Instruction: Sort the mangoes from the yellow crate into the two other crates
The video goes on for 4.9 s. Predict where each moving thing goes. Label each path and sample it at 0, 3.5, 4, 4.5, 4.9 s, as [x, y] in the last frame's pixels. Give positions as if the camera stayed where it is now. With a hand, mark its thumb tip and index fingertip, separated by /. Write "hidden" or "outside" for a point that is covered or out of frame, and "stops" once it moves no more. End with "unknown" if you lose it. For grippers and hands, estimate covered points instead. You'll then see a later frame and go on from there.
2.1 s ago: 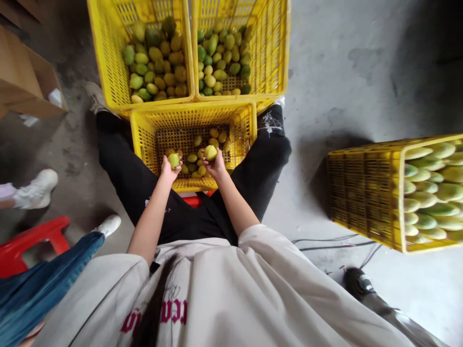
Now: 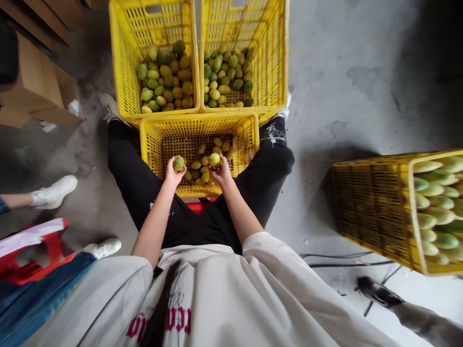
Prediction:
plump yellow-green mango: [215, 159] [225, 171] [228, 173] [229, 172] [224, 166]
left hand: [175, 155]/[176, 157] [221, 161]/[222, 150] [233, 151]/[232, 143] unknown
right hand: [217, 155]/[214, 154] [230, 166]/[231, 167] [233, 170]/[233, 172] [234, 169]/[234, 170] [226, 159]/[226, 161]

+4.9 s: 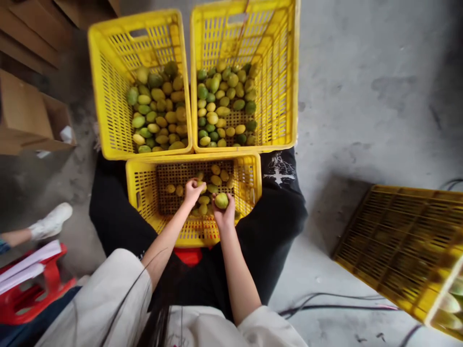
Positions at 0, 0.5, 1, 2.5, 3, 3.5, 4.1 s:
plump yellow-green mango: [221, 200] [210, 197] [213, 197] [212, 199] [212, 199] [210, 195] [208, 196]
small greenish-yellow mango: [198, 184] [172, 208] [175, 202] [180, 206] [178, 205] [176, 203] [175, 201]
left hand: [205, 184]/[194, 186] [171, 198]/[169, 199] [178, 191]/[171, 198] [179, 194]/[176, 199] unknown
right hand: [225, 193]/[224, 195] [213, 187]/[213, 189] [213, 187]/[212, 190] [209, 190]/[213, 192] [210, 193]/[213, 193] [209, 184]/[210, 192] [209, 187]/[211, 191]

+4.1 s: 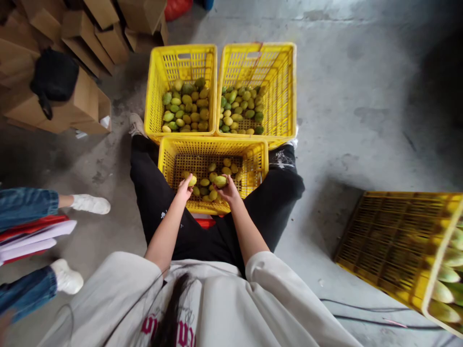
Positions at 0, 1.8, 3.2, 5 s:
left hand: [195, 168]/[190, 178] [190, 168]/[186, 174] [194, 179]/[192, 180] [192, 190]/[194, 189]
right hand: [223, 172]/[224, 176] [222, 177]/[224, 176] stops

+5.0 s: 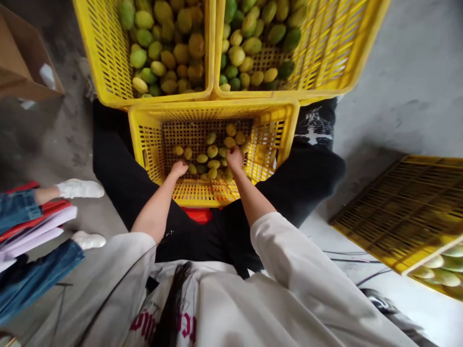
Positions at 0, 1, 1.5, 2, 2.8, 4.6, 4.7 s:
small yellow mango: [188, 152] [193, 156] [185, 165] [180, 179] [181, 169] stops
green mango with yellow tint: [212, 151] [213, 156] [204, 163] [216, 176] [221, 166] hidden hidden
left hand: [187, 168]/[189, 167] [195, 161]/[193, 152] [191, 152]/[185, 156] [184, 159]/[179, 167] [182, 154]/[180, 161] [174, 152]/[182, 160] [178, 151]/[182, 161]
right hand: [225, 151]/[224, 151] [209, 163]/[207, 154] [201, 153]/[204, 155] [212, 156]/[218, 161] [225, 147]/[216, 156] unknown

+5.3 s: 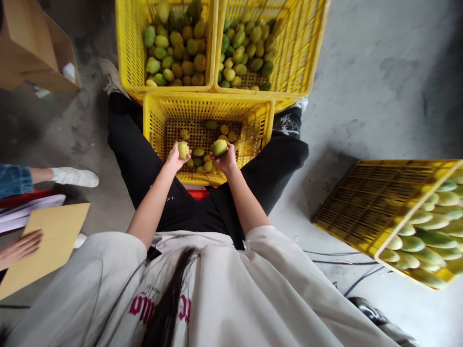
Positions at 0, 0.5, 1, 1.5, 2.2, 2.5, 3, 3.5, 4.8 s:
small yellow mango: [183, 149] [186, 148] [193, 143] [189, 144] [188, 144] [190, 144] [190, 142] [188, 143] [186, 151]
left hand: [178, 138]/[185, 140] [190, 137]/[185, 139] [194, 140]/[191, 135] [188, 136]/[187, 135] [192, 136]/[184, 138] [190, 142]/[187, 138] [187, 141]/[188, 130] [185, 133]/[189, 136] [184, 137]/[188, 144]

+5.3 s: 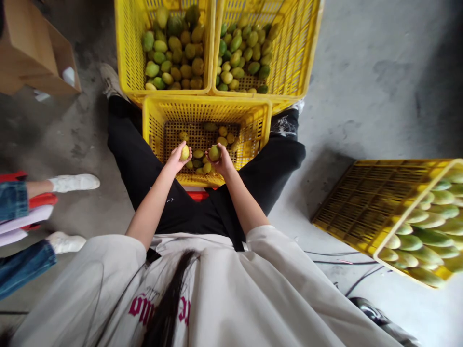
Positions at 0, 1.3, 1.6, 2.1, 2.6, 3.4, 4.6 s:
left hand: [187, 132]/[185, 145] [191, 146]/[189, 146] [187, 143]/[187, 144] [188, 142]/[187, 145] [188, 142]/[189, 145] [188, 132]/[188, 146] [186, 134]/[188, 146]

